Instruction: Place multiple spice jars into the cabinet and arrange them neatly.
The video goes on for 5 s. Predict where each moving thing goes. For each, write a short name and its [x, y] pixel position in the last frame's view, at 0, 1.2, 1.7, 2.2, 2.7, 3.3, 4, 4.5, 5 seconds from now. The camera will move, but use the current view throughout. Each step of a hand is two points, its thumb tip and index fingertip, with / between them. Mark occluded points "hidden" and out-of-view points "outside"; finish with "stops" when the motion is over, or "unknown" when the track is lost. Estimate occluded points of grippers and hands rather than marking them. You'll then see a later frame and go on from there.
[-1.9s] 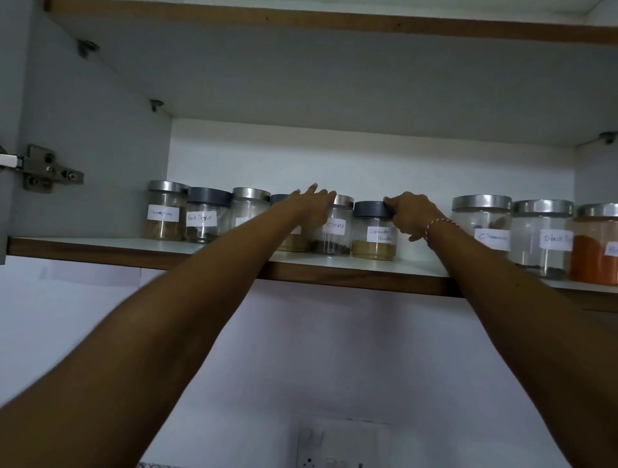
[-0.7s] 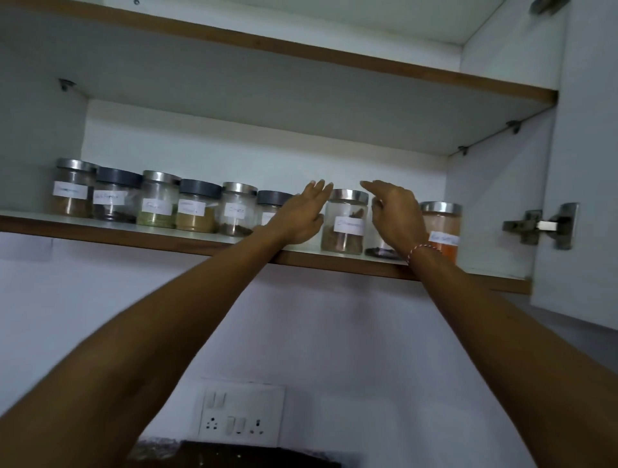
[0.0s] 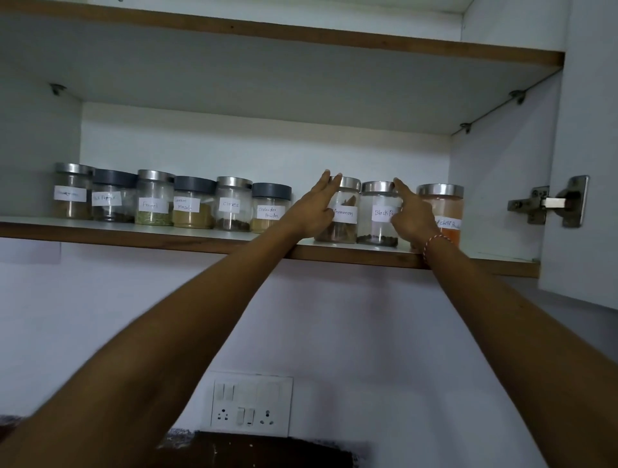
steel-lidded cinnamon jar: [341, 211] [313, 211] stops
steel-lidded black pepper jar: [379, 214] [351, 214] [344, 214] stops
red chilli powder jar: [441, 214] [441, 214] [441, 214] [441, 214] [437, 219] [411, 218] [387, 216] stops
left hand: [329, 208]/[337, 171] [308, 231]/[303, 205] [307, 234]/[307, 199] [321, 203]/[317, 177] [419, 239]/[417, 207] [399, 245]/[394, 218] [394, 241]/[379, 218] [386, 239]/[375, 211] [368, 212]/[350, 170]
right hand: [398, 214]/[398, 177] [372, 215]/[361, 184] [367, 219]/[349, 192] [370, 201]/[357, 176] [459, 233]/[476, 202] [428, 244]/[425, 212] [392, 238]/[400, 218] [386, 234]/[386, 214] [402, 204]/[406, 176]

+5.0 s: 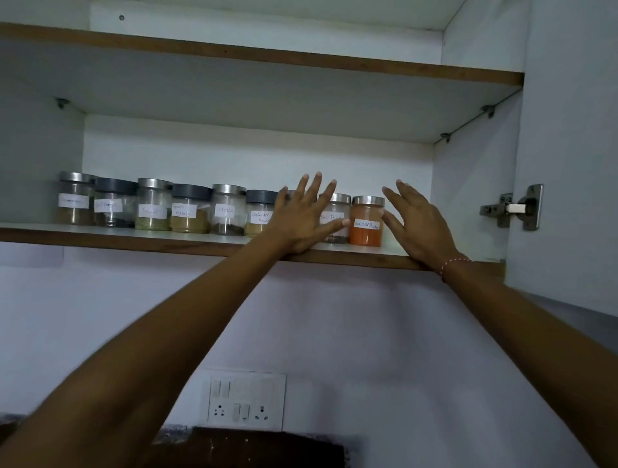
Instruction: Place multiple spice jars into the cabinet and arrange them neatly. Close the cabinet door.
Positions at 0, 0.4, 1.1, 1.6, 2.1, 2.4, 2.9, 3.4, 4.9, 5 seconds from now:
wooden cabinet door with white scuff: [572, 150] [572, 150] [572, 150] outside outside outside [511, 66] [413, 77] [396, 99] [396, 99]
left hand: [349, 218]/[334, 179] [356, 296]/[346, 235] outside unknown
right hand: [382, 210]/[386, 184] [365, 277]/[379, 232] outside unknown

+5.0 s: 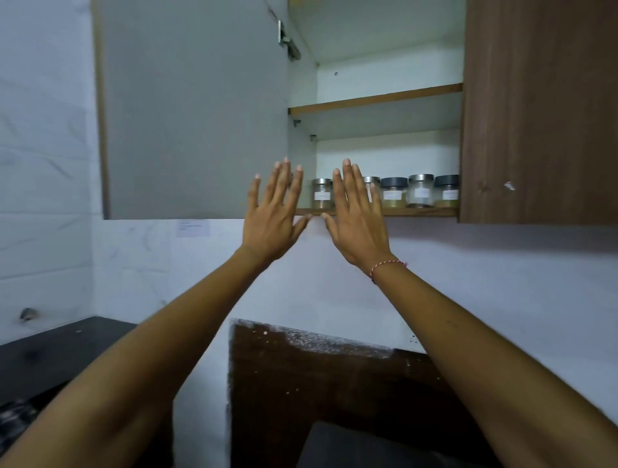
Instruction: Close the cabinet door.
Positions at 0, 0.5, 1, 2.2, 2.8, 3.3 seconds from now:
plain wooden cabinet door: [195, 108] [161, 54] [186, 40] [365, 130] [361, 133] [358, 137]
left hand: [312, 211]/[296, 166] [157, 185]/[89, 132] [192, 186]/[204, 151] [444, 253]/[433, 205] [437, 248]/[436, 205] [435, 249]/[432, 208]
right hand: [324, 212]/[340, 169] [153, 187]/[153, 127] [184, 167]/[185, 118] [429, 241]/[439, 198] stops

